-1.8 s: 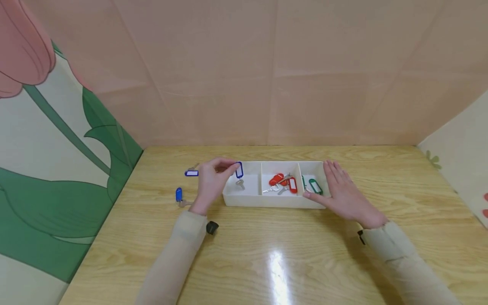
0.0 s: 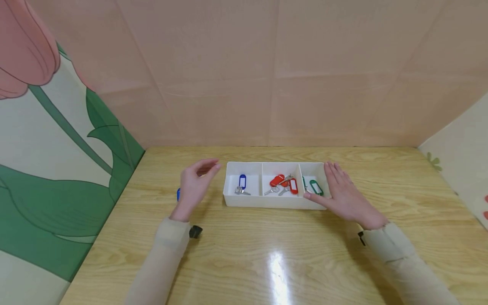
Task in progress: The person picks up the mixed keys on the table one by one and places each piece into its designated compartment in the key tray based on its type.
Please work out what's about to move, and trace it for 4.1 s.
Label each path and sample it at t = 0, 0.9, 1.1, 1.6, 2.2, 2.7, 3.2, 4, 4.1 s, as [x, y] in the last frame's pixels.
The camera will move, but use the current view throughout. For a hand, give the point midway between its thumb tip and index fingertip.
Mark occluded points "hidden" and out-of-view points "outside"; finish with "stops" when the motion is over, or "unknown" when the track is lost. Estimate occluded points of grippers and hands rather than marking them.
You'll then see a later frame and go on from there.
left hand: [228, 162] [217, 165] [213, 166] [204, 167] [195, 170] [194, 174] [195, 175] [193, 179] [193, 179]

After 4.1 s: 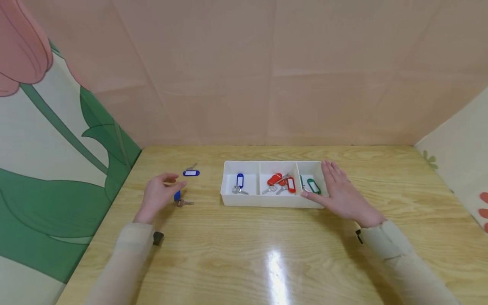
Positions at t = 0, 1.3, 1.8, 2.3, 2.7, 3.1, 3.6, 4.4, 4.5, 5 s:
key with blue tag: [179, 198] [179, 197] [180, 196] [177, 194] [178, 195] [179, 193] [180, 191] [184, 180] [185, 179] [187, 176]
left hand: [190, 179] [186, 191] [185, 191] [183, 189] [185, 189] [186, 187] [187, 183] [191, 175] [192, 175] [195, 172]

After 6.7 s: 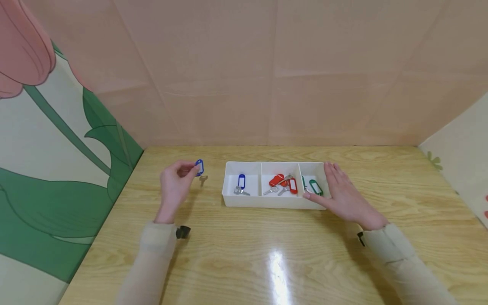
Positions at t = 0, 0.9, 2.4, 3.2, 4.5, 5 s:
key with blue tag: [201, 172] [206, 167] [221, 166] [228, 166] [248, 171] [254, 184]
left hand: [207, 166] [211, 160] [227, 160] [234, 160] [257, 164] [257, 165]

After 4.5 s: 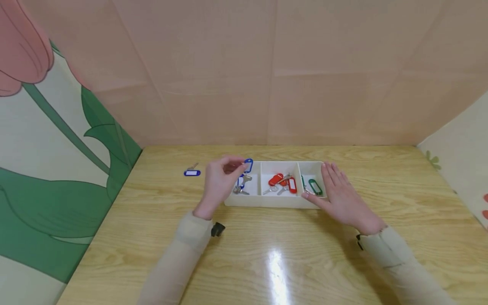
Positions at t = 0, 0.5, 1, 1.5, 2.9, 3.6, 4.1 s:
key with blue tag: [248, 170] [254, 183] stops
left hand: [256, 164] [257, 165] [250, 163] [242, 161] [222, 160] [215, 158] [211, 150]

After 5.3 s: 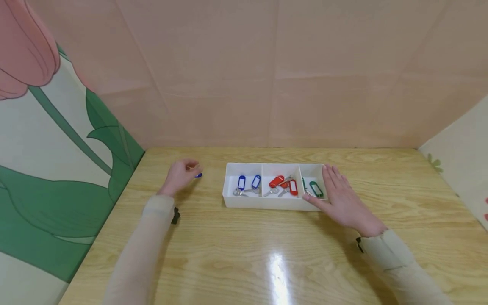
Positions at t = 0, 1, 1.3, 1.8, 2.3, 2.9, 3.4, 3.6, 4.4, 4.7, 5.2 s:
key with blue tag: [197, 175] [202, 179] [204, 179] [205, 180] [204, 180] [205, 176] [206, 174] [206, 173] [209, 172] [210, 169] [213, 163]
left hand: [209, 165] [212, 178] [213, 180] [214, 180] [214, 177] [214, 173] [214, 170] [214, 169] [216, 165] [218, 163] [219, 158]

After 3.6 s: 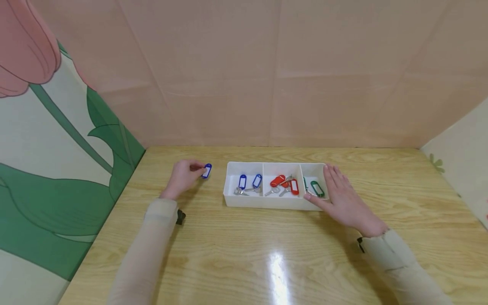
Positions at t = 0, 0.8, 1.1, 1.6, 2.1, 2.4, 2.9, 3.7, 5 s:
key with blue tag: [207, 172] [210, 171] [211, 168] [214, 162] [215, 159] [218, 155] [224, 156] [234, 162] [249, 181]
left hand: [215, 168] [217, 164] [219, 162] [220, 157] [222, 153] [223, 150] [228, 149] [238, 155] [241, 161]

